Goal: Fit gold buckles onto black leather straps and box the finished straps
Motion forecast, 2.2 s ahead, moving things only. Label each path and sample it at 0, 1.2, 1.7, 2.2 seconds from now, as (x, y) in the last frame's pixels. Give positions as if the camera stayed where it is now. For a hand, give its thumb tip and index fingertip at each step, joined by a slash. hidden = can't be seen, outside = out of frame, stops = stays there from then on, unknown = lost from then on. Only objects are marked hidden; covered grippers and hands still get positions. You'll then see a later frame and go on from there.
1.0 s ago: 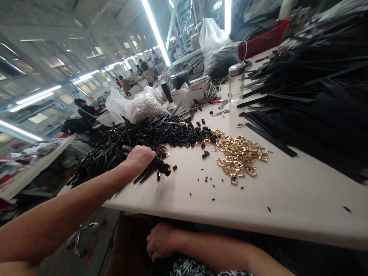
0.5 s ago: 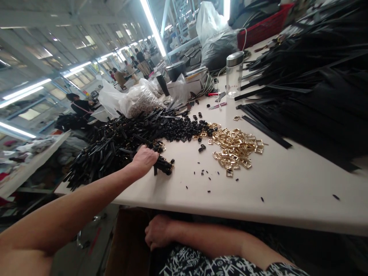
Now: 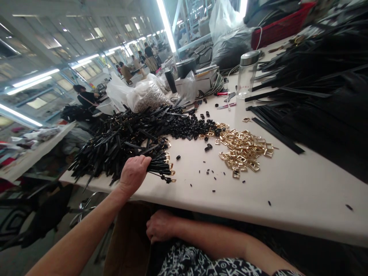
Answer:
bundle of black straps with gold buckles: (155, 166) (143, 225) hidden hidden
left hand: (146, 163)/(149, 162) (150, 222)/(153, 226) unknown

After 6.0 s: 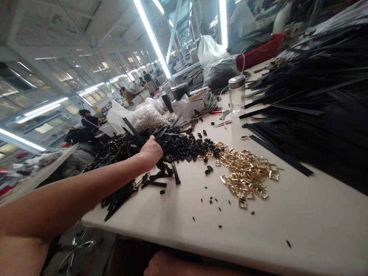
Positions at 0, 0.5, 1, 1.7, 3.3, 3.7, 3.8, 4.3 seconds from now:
bundle of black straps with gold buckles: hidden (173, 168) (166, 165) outside hidden hidden hidden hidden

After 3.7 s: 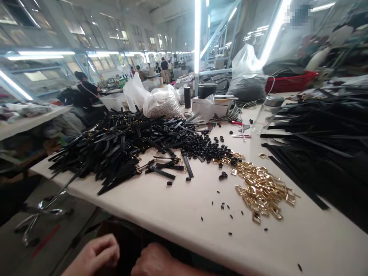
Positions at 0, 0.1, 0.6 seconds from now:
left hand: (124, 234)/(121, 243) (131, 214)/(130, 216) (167, 173)/(164, 175)

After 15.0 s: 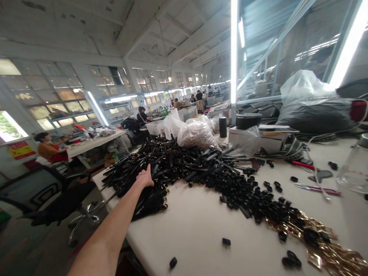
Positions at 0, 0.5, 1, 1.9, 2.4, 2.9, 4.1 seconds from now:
bundle of black straps with gold buckles: (151, 172) (155, 174) (193, 211) (192, 204) (190, 207) (191, 196) hidden
left hand: (153, 186)/(149, 164) (152, 179)/(152, 166) (181, 222)/(187, 197) (185, 220)/(185, 204) (180, 220)/(183, 206) (181, 199)/(183, 195) unknown

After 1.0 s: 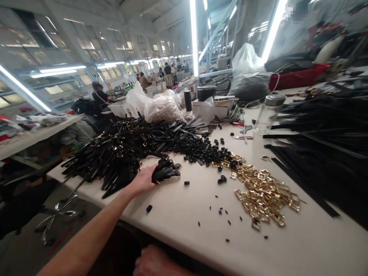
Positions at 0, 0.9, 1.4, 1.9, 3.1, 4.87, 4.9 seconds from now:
bundle of black straps with gold buckles: (164, 172) (163, 168) (162, 170) (161, 161) hidden hidden hidden
left hand: (155, 182)/(158, 163) (158, 180)/(157, 170) (154, 181)/(155, 171) (152, 165)/(154, 162) unknown

